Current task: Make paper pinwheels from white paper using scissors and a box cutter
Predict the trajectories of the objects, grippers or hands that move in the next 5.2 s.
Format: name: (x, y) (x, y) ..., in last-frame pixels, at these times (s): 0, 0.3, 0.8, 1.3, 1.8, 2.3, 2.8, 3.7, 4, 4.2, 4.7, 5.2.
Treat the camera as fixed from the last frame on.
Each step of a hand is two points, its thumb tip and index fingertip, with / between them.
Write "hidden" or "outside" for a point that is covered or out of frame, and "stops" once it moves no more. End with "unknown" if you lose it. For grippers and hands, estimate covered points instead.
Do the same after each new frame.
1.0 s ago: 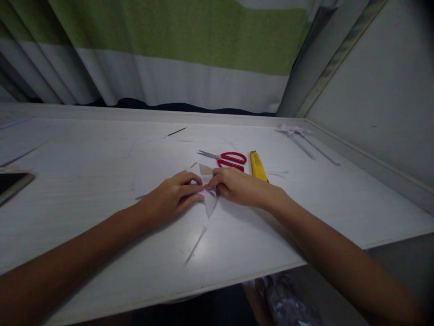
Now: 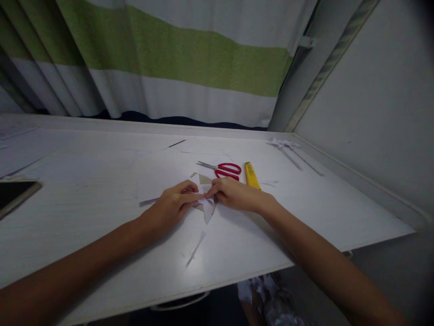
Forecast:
white paper pinwheel: (206, 200) (205, 200) (205, 198) (205, 197) (197, 193) (200, 194) (202, 196) (205, 198) stops
left hand: (198, 199)/(208, 200) (197, 201)/(206, 202) (199, 205)/(206, 203) (196, 211)/(205, 204) (176, 194)/(189, 185) (178, 195)/(189, 186) (194, 194)/(197, 197) (204, 193)/(204, 189) (205, 193)/(203, 194) (203, 196)/(203, 197) (203, 195)/(204, 197) (204, 197)/(207, 201)
right hand: (218, 195)/(202, 198) (218, 196)/(202, 200) (217, 195)/(202, 200) (217, 194)/(201, 195) (218, 196)/(205, 198) (220, 196)/(207, 196) (222, 197)/(209, 199) stops

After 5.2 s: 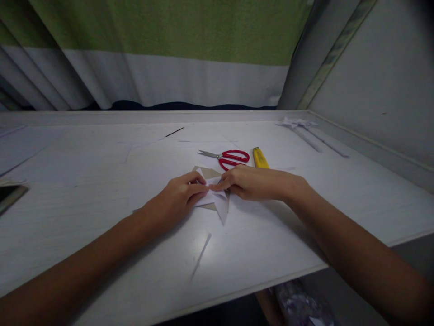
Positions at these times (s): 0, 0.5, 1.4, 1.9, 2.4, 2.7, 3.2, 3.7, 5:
left hand: (208, 192)/(212, 195) (209, 192)/(211, 195) (206, 206)/(212, 198) (206, 210)/(214, 201) (216, 208)/(222, 196) (217, 211)/(219, 199) (212, 210)/(217, 197) (211, 208)/(218, 197) (218, 201)/(219, 192)

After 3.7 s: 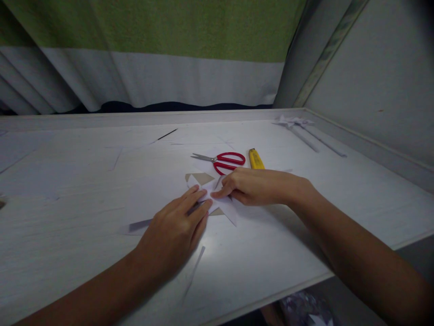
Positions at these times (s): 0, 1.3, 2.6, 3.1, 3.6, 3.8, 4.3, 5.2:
yellow box cutter: (256, 160) (256, 160) (256, 160) (256, 160) (261, 171) (276, 152) (291, 132) (279, 185)
left hand: (206, 216)/(214, 203) (213, 209)/(215, 198) (203, 211)/(211, 201) (208, 209)/(215, 201) (209, 208)/(214, 202) (208, 209)/(214, 201) (208, 212)/(214, 203) (204, 211)/(215, 202)
right hand: (228, 195)/(217, 205) (229, 192)/(218, 200) (226, 193)/(219, 197) (235, 181)/(220, 192) (251, 169)/(256, 158) (263, 145)/(260, 128) (285, 112)/(247, 136) (225, 184)/(220, 183)

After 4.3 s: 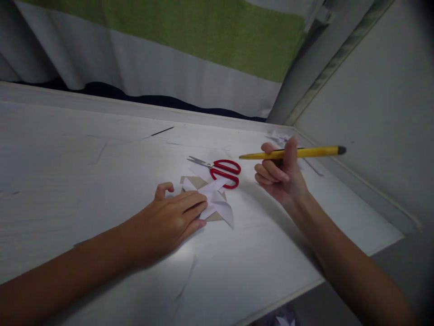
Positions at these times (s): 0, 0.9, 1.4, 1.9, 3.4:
yellow box cutter: (293, 153) (275, 200) (270, 202) (265, 203) hidden
left hand: (204, 221)/(209, 211) (199, 219)/(210, 210) (195, 218)/(210, 208) (198, 219)/(208, 208) (202, 226)/(207, 213)
right hand: (291, 134)/(251, 149) (223, 194)/(218, 191) (224, 195)/(216, 192) (223, 198)/(215, 192) unknown

